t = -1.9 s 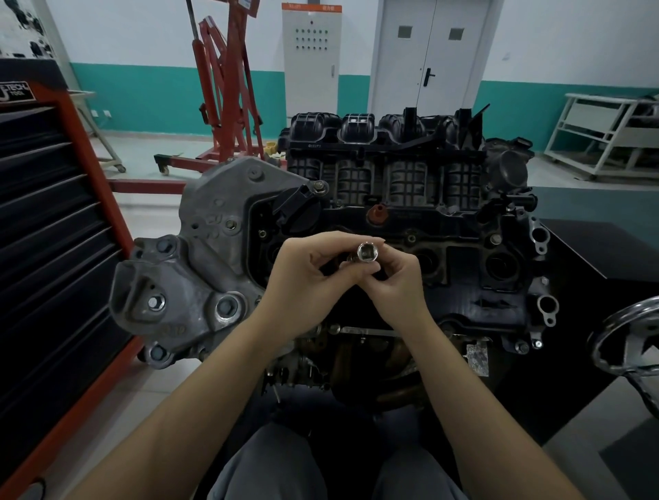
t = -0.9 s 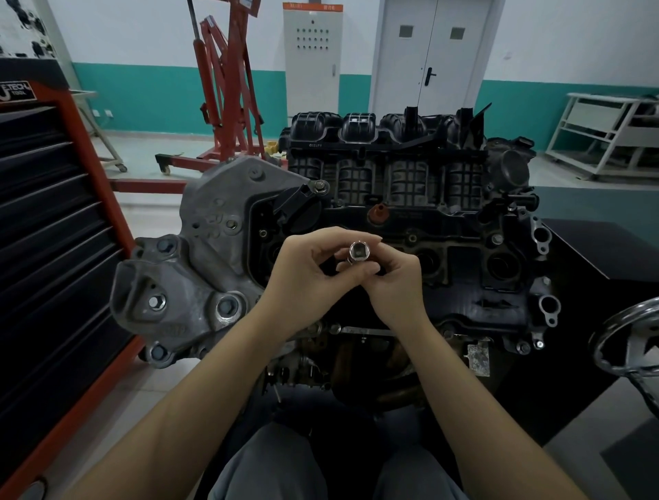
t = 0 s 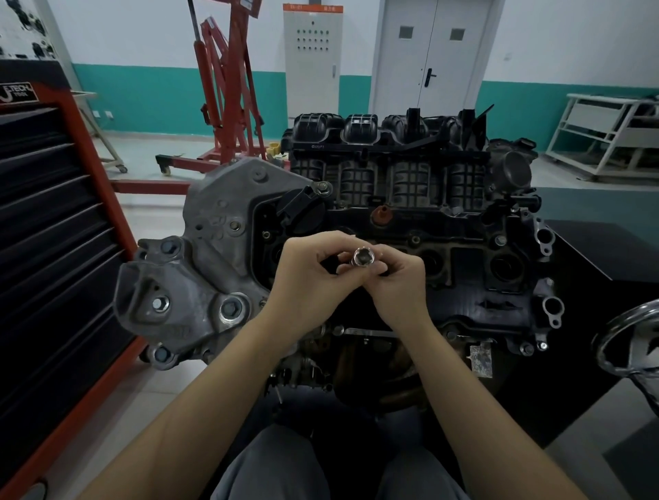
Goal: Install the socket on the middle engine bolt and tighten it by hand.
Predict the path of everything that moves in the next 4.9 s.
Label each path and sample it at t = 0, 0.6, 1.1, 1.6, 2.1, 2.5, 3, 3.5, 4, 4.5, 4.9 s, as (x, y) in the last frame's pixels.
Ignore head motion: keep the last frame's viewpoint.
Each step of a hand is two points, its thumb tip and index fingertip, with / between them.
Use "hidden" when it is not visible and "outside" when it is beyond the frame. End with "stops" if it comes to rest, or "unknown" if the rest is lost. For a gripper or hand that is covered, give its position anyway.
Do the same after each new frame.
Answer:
left hand: (378, 268)/(380, 252) (371, 259)/(381, 237) (371, 267)/(381, 241) (377, 273)/(384, 246) (379, 272)/(381, 248) (380, 273)/(380, 251) (372, 263)/(379, 247) (373, 265)/(380, 246) (376, 266)/(387, 240) (377, 270)/(384, 243) (375, 271)/(384, 245)

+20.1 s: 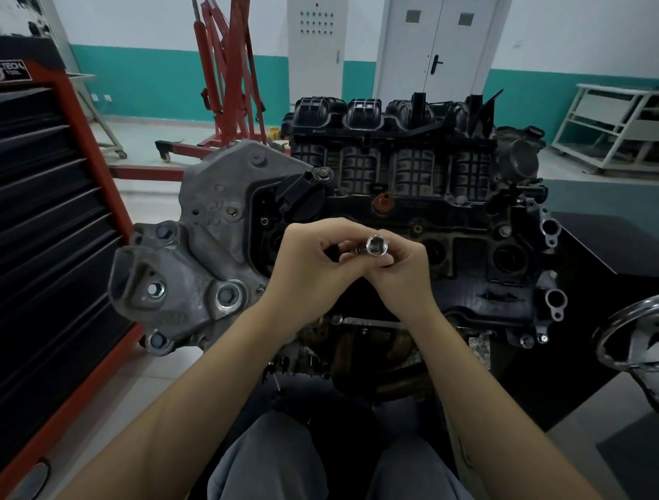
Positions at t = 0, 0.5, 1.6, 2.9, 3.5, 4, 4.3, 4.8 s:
chrome socket with extension bar: (376, 246) (378, 247) (369, 242) (364, 238) (373, 235) (373, 238) (377, 238) (379, 240)
left hand: (383, 258)/(387, 237) (379, 260)/(388, 234) (381, 256)/(381, 237) (382, 250)/(381, 232) (375, 248)/(387, 223) (379, 253)/(384, 224) (378, 254)/(387, 227) (385, 257)/(393, 234)

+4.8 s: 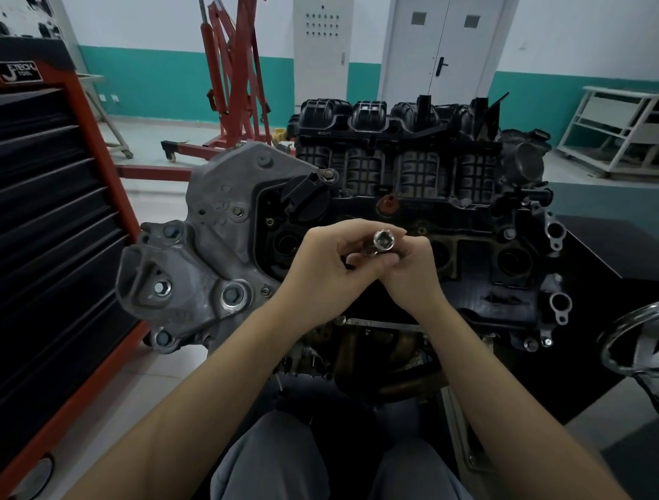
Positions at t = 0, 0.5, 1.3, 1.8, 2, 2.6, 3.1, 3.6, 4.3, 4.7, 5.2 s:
chrome socket with extension bar: (383, 241) (381, 242) (380, 244) (373, 243) (369, 240) (379, 248) (378, 240) (373, 235) (363, 239) (371, 237) (359, 233)
left hand: (389, 258)/(398, 236) (390, 253)/(392, 230) (391, 254)/(394, 229) (385, 252)/(390, 234) (379, 252)/(394, 223) (385, 255)/(389, 235) (384, 250)/(392, 230) (383, 249)/(393, 222) (384, 249)/(388, 231) (378, 248)/(384, 227) (373, 246)/(383, 216)
right hand: (354, 252)/(353, 243) (351, 254)/(353, 239) (350, 252)/(353, 239) (348, 252)/(351, 237) (353, 249)/(350, 236) (348, 254)/(346, 242) (348, 251)/(350, 233) (351, 251)/(350, 231) (352, 252)/(352, 234) (354, 250)/(354, 234) (353, 251)/(349, 227)

